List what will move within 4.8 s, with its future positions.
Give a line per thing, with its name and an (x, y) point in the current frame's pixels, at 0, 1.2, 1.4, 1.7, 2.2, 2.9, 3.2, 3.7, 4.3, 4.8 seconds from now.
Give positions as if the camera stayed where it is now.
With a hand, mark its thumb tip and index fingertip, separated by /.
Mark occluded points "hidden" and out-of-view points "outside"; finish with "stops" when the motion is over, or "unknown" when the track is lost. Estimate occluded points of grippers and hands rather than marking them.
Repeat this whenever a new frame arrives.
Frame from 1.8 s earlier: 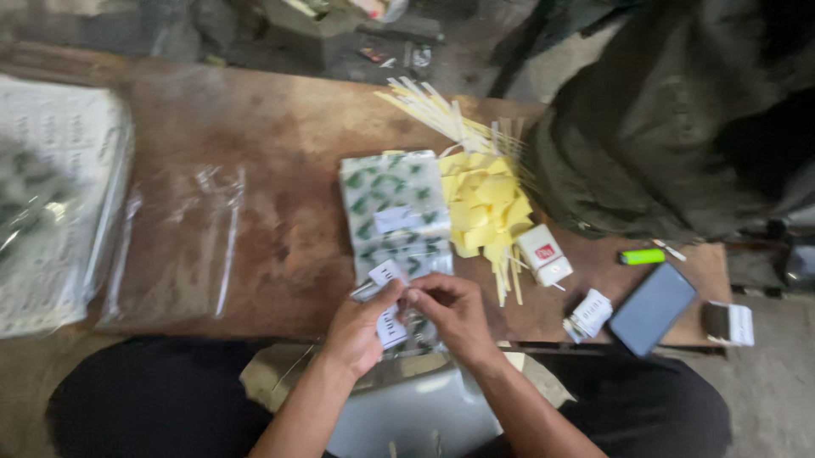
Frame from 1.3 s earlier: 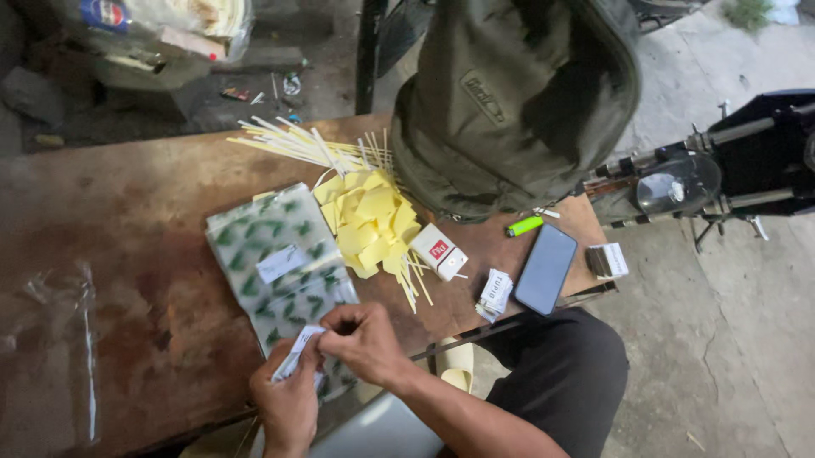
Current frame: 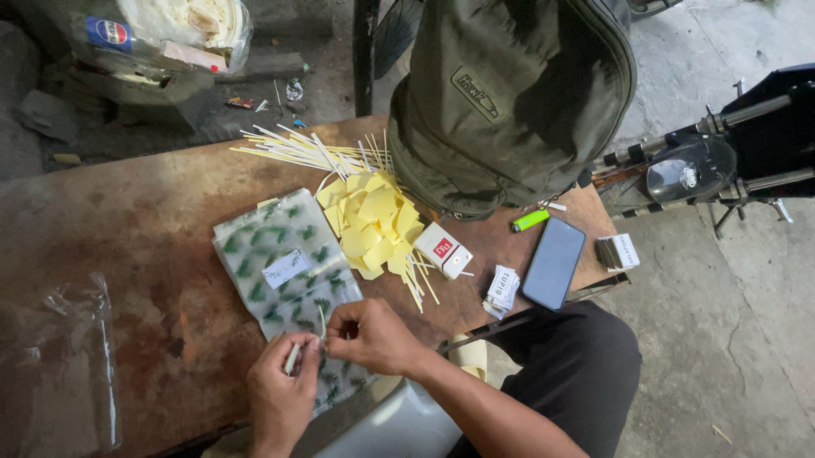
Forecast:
small stack of white TUPIG labels: (293, 359) (297, 346) (289, 354) (277, 365) (174, 279) (219, 348) (312, 389) (321, 388) (320, 382) (297, 369)
white TUPIG sticker label: (322, 323) (319, 331) (319, 331) (319, 330) (293, 262) stops
left hand: (313, 340)/(311, 339) (309, 338)/(303, 346) (312, 339)/(303, 346) (300, 365)/(294, 360) (201, 263)/(202, 264) (247, 324)/(245, 315) (292, 346)/(309, 334) (326, 363)/(334, 354) (336, 372)/(343, 367) (332, 364)/(331, 358)
right hand: (334, 342)/(339, 341) (332, 323)/(342, 319) (333, 321)/(345, 314) (330, 312)/(340, 287) (351, 262)/(360, 253) (323, 305)/(320, 260) (319, 425)/(253, 369) (329, 418)/(299, 353) (337, 357)/(343, 348) (337, 359)/(338, 347)

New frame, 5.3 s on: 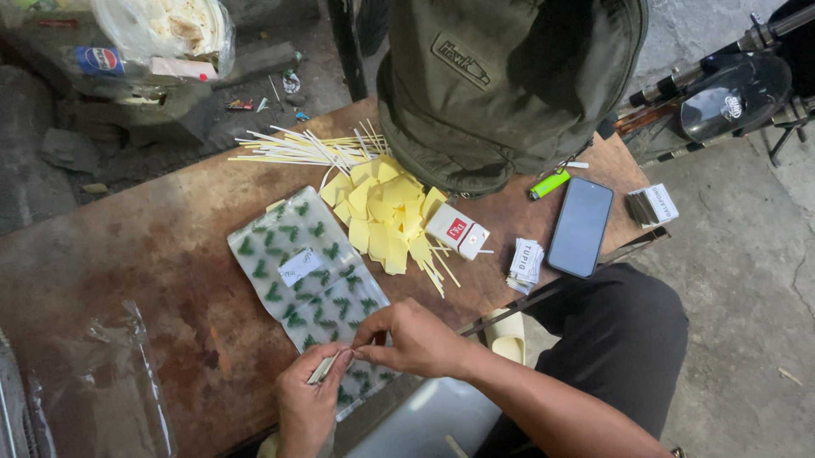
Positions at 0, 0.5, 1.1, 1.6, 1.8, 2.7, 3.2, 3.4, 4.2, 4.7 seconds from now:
small stack of white TUPIG labels: (321, 370) (332, 369) (323, 372) (324, 367) (328, 363) (344, 342) (318, 352) (329, 342) (237, 348) (305, 349)
white TUPIG sticker label: (330, 364) (342, 363) (348, 377) (332, 332) (336, 328) (351, 312) (330, 335) (333, 328) (288, 270) (288, 270)
left hand: (347, 355)/(346, 347) (354, 356)/(352, 351) (350, 360)/(348, 356) (348, 349)/(345, 346) (363, 342)/(361, 335) (365, 335)/(363, 329) (332, 338)/(325, 343) (337, 332)/(328, 338) (236, 338)/(234, 316) (316, 335)/(312, 329)
right hand: (359, 355)/(360, 348) (367, 360)/(377, 354) (362, 361)/(365, 351) (363, 344)/(364, 340) (365, 350)/(368, 338) (382, 337)/(377, 324) (346, 327)/(358, 320) (346, 318)/(359, 311) (327, 322)/(321, 298) (345, 340)/(344, 333)

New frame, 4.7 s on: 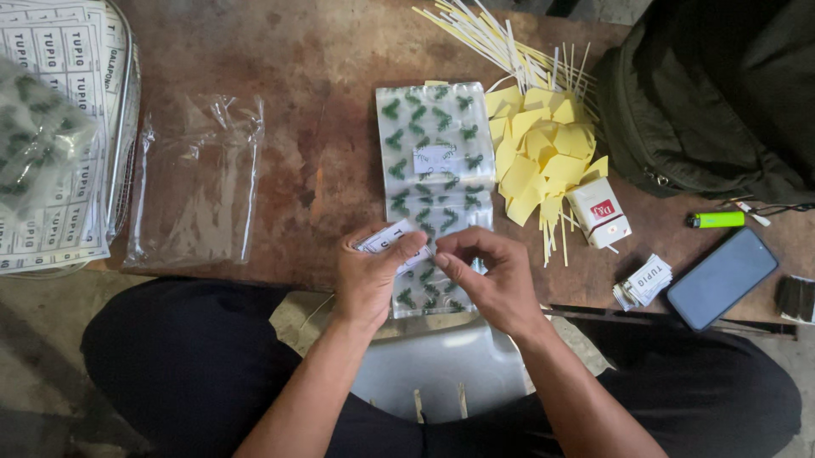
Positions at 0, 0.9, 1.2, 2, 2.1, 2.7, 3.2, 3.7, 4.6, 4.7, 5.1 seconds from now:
small stack of white TUPIG labels: (397, 246) (414, 256) (416, 269) (413, 262) (412, 259) (411, 254) (393, 249) (373, 241) (339, 227) (362, 235) (398, 264)
white TUPIG sticker label: hidden (433, 246) (441, 258) (444, 225) (440, 226) (444, 247) (443, 244) (437, 241) (434, 176) stops
left hand: (418, 239)/(410, 230) (447, 253)/(444, 256) (453, 258)/(448, 255) (446, 251)/(441, 247) (444, 247)/(439, 246) (436, 246)/(431, 246) (427, 246)/(410, 248) (428, 241)/(416, 243) (347, 205)/(343, 181) (363, 221)/(365, 195) (411, 251)/(409, 238)
right hand: (441, 259)/(440, 251) (452, 255)/(448, 256) (456, 256)/(451, 256) (455, 252)/(458, 257) (457, 253)/(459, 257) (451, 263)/(458, 250) (460, 247)/(464, 245) (455, 238)/(465, 235) (448, 250)/(460, 213) (444, 254)/(454, 231) (449, 269)/(441, 258)

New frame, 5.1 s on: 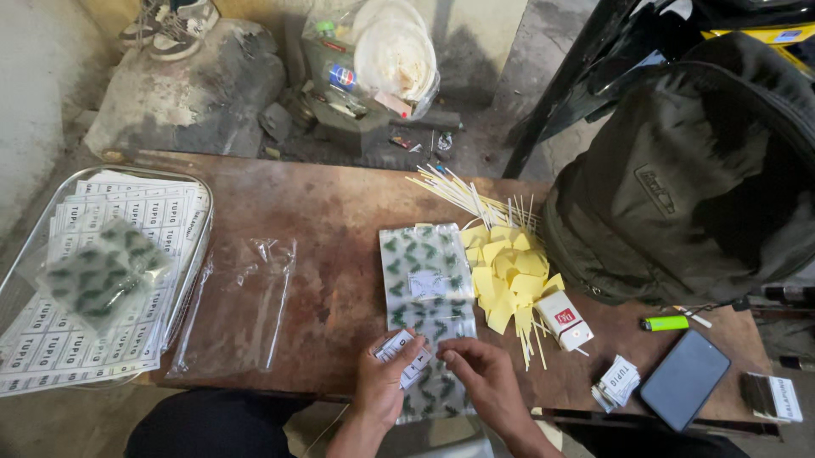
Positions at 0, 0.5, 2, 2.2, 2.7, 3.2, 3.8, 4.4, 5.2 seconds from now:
small stack of white TUPIG labels: (405, 356) (411, 360) (418, 370) (417, 366) (412, 359) (399, 348) (412, 356) (402, 351) (387, 343)
white TUPIG sticker label: hidden hidden (431, 368) (431, 362) (429, 338) (439, 345) (437, 351) (429, 342) (428, 280)
left hand: (415, 343)/(413, 334) (439, 362)/(429, 359) (441, 371)/(438, 369) (439, 367)/(436, 366) (437, 354)/(428, 345) (428, 346)/(430, 351) (437, 353)/(424, 353) (421, 355)/(412, 345) (388, 334)/(395, 320)
right hand: (447, 357)/(440, 349) (436, 372)/(442, 346) (447, 371)/(446, 366) (448, 366)/(445, 361) (445, 359)/(446, 364) (469, 349)/(464, 351) (447, 354)/(448, 352) (444, 332)/(458, 324) (437, 346)/(437, 328)

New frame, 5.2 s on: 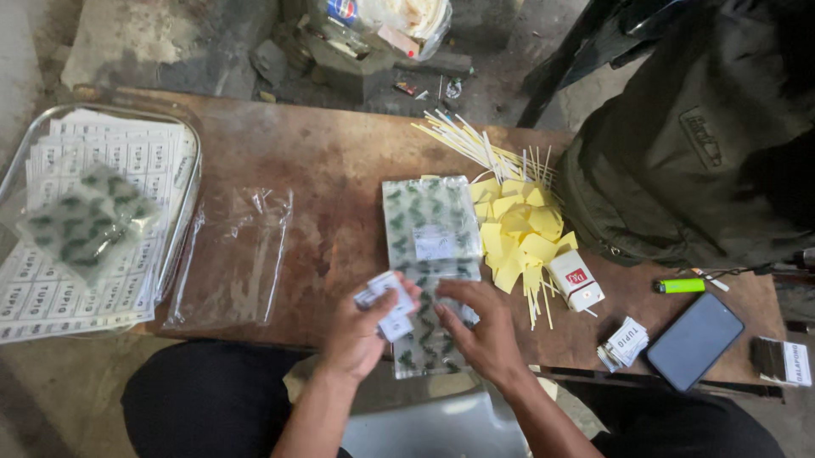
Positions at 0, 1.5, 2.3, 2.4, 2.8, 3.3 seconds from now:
small stack of white TUPIG labels: (388, 305) (413, 323) (417, 331) (414, 317) (419, 321) (420, 321)
white TUPIG sticker label: hidden (426, 319) (430, 328) (436, 322) (441, 301) (440, 317)
left hand: (390, 297)/(397, 282) (436, 323)/(433, 315) (439, 331)/(431, 324) (433, 318)/(422, 307) (441, 317)/(440, 317) (439, 316)/(434, 319)
right hand: (441, 309)/(442, 291) (448, 326)/(445, 322) (450, 335)/(452, 332) (452, 330)/(454, 330) (460, 320)/(459, 322) (448, 331)/(451, 320)

